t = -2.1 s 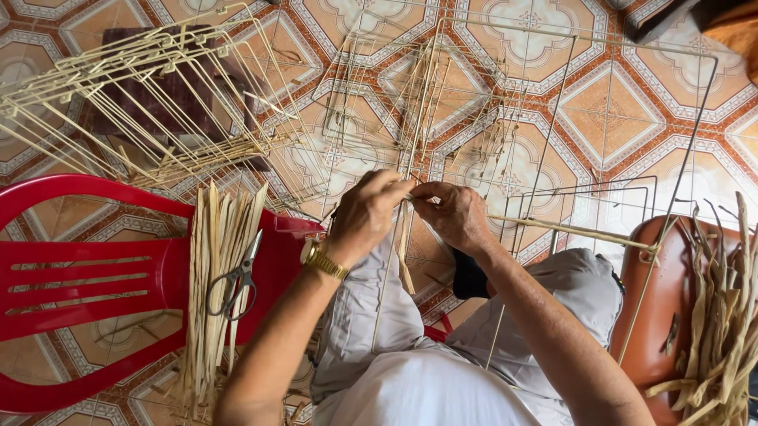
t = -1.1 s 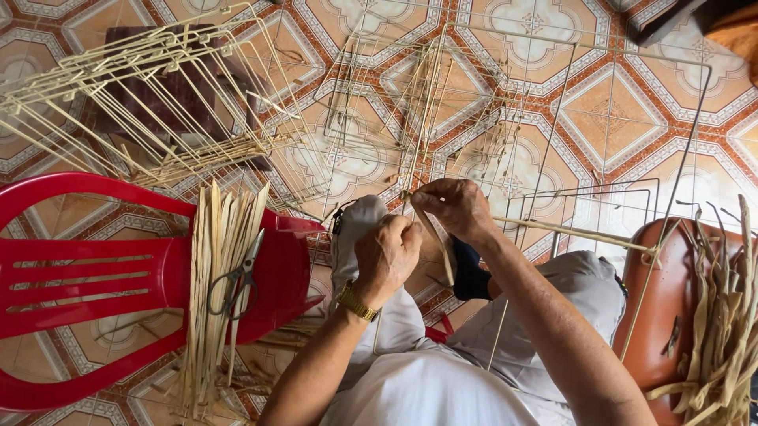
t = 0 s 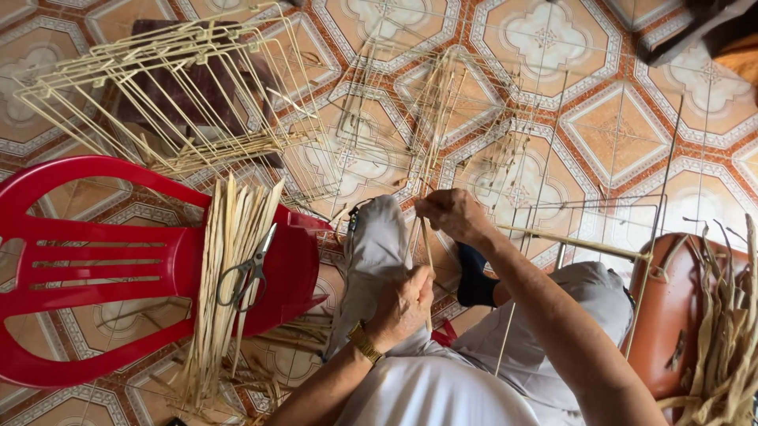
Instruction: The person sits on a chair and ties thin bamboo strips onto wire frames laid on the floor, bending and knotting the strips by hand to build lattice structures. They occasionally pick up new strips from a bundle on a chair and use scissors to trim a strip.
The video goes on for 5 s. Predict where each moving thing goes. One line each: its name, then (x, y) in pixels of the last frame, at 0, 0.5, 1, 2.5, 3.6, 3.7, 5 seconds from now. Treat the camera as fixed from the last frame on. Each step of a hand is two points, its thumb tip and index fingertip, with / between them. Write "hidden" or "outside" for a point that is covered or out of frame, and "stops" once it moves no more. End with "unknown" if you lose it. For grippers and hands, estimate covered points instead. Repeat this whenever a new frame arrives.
black-handled scissors: (250, 267) (250, 267) (257, 266) (398, 258) (263, 266) (265, 295) (265, 295)
large rectangular wire frame: (535, 213) (520, 200) (514, 195) (534, 209) (538, 207) (534, 211) (499, 280)
pale dried fiber strip: (428, 254) (443, 245) (470, 187) (475, 177) (448, 139) (447, 146) (405, 353)
left hand: (431, 278)/(431, 278) (384, 268)/(386, 259) (247, 290)/(247, 284) (399, 285)/(413, 269) (287, 287)/(271, 277) (312, 267)/(306, 258) (404, 356)/(394, 355)
right hand: (420, 207)/(422, 211) (413, 206)/(410, 198) (418, 187)/(418, 195) (427, 190)/(424, 197) (431, 200)/(429, 209) (430, 202)/(424, 207) (450, 191)/(439, 187)

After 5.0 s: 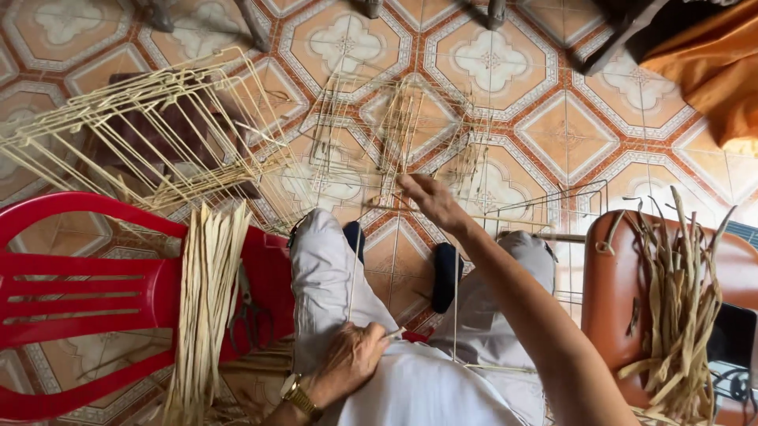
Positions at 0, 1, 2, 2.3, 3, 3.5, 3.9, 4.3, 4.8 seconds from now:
large rectangular wire frame: (464, 254) (462, 239) (469, 234) (438, 236) (422, 226) (419, 229) (417, 225) (416, 229) (419, 233)
pale dried fiber strip: (388, 337) (382, 220) (410, 200) (413, 219) (420, 207) (412, 211) (386, 222) (407, 210) (418, 209)
left hand: (388, 340)/(379, 342) (395, 202)/(386, 212) (405, 204)/(409, 212) (409, 223)/(413, 231) (415, 213)/(418, 219) (412, 220)/(414, 223) (366, 212)/(378, 216) (390, 214)/(391, 207) (413, 204)/(405, 197)
right hand: (404, 179)/(398, 181) (479, 227)/(479, 217) (487, 212)/(482, 201) (449, 213)/(448, 212) (429, 214)/(427, 212) (427, 207)/(424, 209) stops

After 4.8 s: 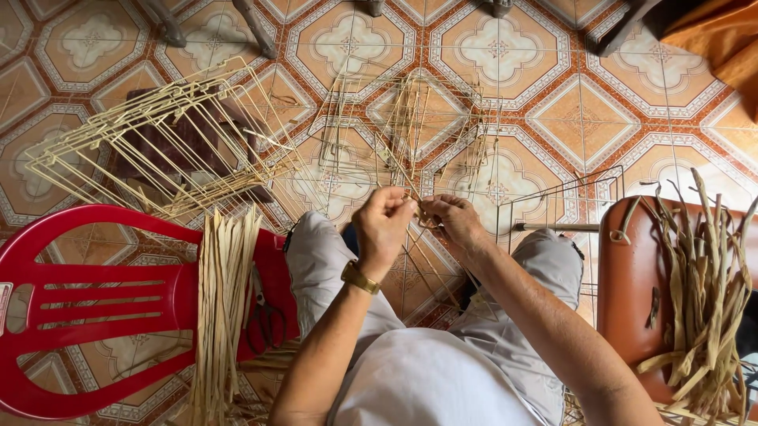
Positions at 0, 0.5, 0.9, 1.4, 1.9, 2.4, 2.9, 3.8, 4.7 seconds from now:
large rectangular wire frame: (419, 231) (420, 232) (420, 230) (422, 232) (424, 232) (429, 237) (436, 237) (441, 248) (439, 240)
pale dried fiber strip: (417, 207) (413, 219) (418, 218) (421, 217) (419, 215) (416, 220) (412, 214) (425, 207) (444, 223)
left hand: (411, 202)/(403, 195) (403, 227)/(402, 221) (426, 234)/(427, 228) (428, 229)/(425, 220) (424, 227)/(422, 224) (401, 225)/(398, 229) (425, 219)/(431, 221) (435, 215)/(434, 231) (439, 233)/(446, 226)
right hand: (428, 204)/(424, 205) (426, 205)/(421, 207) (427, 205)/(424, 207) (428, 206)/(423, 208) (429, 204)/(422, 208) (440, 203)/(433, 209) (454, 209)/(447, 217) (469, 231)/(455, 238) (450, 232)/(451, 227)

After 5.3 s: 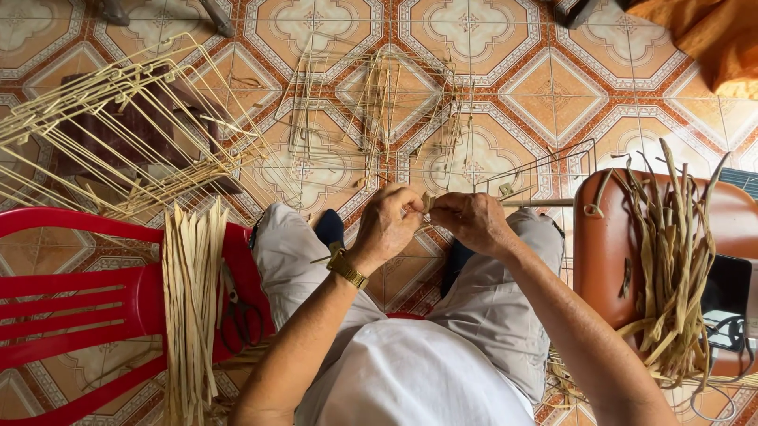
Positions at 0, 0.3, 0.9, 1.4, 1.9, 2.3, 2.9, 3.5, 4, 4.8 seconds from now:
pale dried fiber strip: (426, 204) (427, 211) (426, 215) (415, 198) (414, 197) (427, 218) (421, 213) (419, 218) (424, 220) (417, 218)
left hand: (417, 214)/(418, 208) (421, 225)/(422, 215) (417, 213)/(418, 212) (399, 168)/(395, 170) (415, 184)/(411, 194) (420, 224)/(431, 223) (418, 212)/(417, 208) (414, 213)/(415, 216) (418, 225)/(412, 218) (417, 228)/(425, 217)
right hand: (433, 216)/(434, 212) (435, 219)/(436, 210) (436, 221)/(434, 213) (432, 222)/(432, 221) (430, 221)/(431, 224) (426, 224)/(420, 207) (427, 215)/(422, 206) (424, 219)/(418, 209) (422, 235)/(419, 208) (421, 232)/(428, 216)

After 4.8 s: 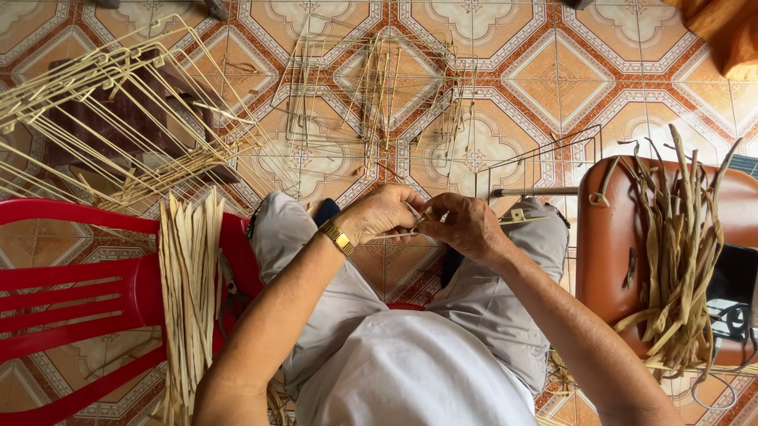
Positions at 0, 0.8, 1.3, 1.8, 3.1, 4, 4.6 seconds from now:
large rectangular wire frame: (424, 228) (421, 231) (419, 228) (419, 218) (406, 215) (405, 212) (397, 225)
pale dried fiber strip: (418, 213) (421, 220) (416, 218) (422, 211) (402, 201) (405, 184) (398, 190)
left hand: (418, 224)/(427, 212) (425, 224)/(432, 228) (412, 205)/(407, 206) (432, 214)/(411, 217) (394, 186)/(387, 190) (399, 158)/(393, 166) (388, 168)/(388, 174)
right hand: (422, 228)/(430, 211) (427, 222)/(424, 218) (425, 216)/(422, 215) (420, 204)/(415, 203) (407, 197)/(406, 196) (417, 189)/(413, 194) (411, 204)/(408, 207)

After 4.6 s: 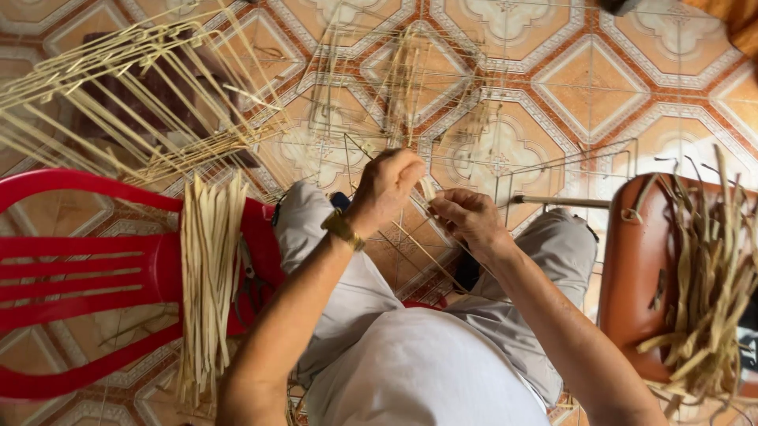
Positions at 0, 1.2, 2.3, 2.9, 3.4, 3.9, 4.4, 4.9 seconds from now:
large rectangular wire frame: (420, 222) (448, 224) (442, 226) (444, 231) (442, 232) (443, 230) (443, 230) (438, 235)
pale dried fiber strip: (426, 188) hidden (447, 190) hidden hidden hidden hidden hidden
pale dried fiber strip: hidden (209, 268) (421, 206) (447, 208) (395, 207) (397, 206) (401, 210) (477, 254)
left hand: (419, 164)/(419, 170) (231, 272)/(216, 272) (398, 194)/(390, 197) (449, 222)/(444, 226) (429, 220)/(432, 216) (438, 207)/(445, 207) (424, 211)/(425, 207) (455, 243)/(457, 230)
right hand: (437, 203)/(434, 206) (461, 197)/(457, 196) (455, 206)/(448, 211) (460, 205)/(453, 199) (444, 212)/(447, 208) (457, 210)/(453, 216) (454, 211)/(449, 216) (446, 209)/(440, 213)

